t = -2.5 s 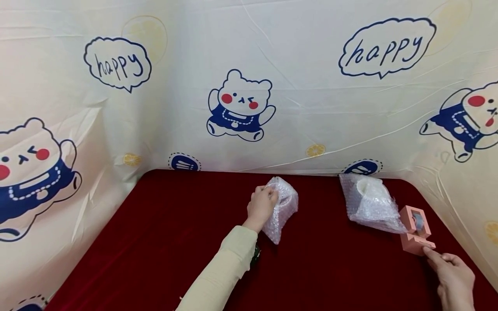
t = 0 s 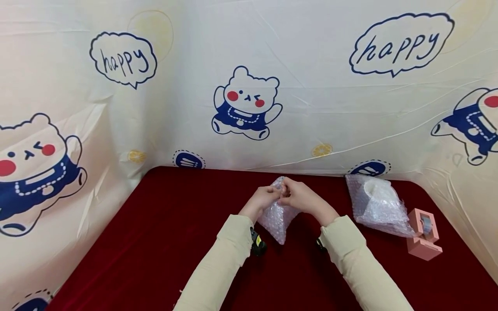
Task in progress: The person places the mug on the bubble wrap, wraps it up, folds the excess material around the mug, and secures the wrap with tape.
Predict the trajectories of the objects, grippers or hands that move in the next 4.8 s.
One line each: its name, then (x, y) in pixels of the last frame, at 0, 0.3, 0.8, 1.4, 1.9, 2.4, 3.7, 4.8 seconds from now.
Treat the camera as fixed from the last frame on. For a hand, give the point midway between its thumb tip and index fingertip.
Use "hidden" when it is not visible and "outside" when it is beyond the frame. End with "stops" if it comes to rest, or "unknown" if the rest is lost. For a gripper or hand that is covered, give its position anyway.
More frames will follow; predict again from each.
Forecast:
right hand: (275, 199) (274, 199) (274, 197) (276, 197) (281, 196) (288, 186) (283, 186) (286, 183)

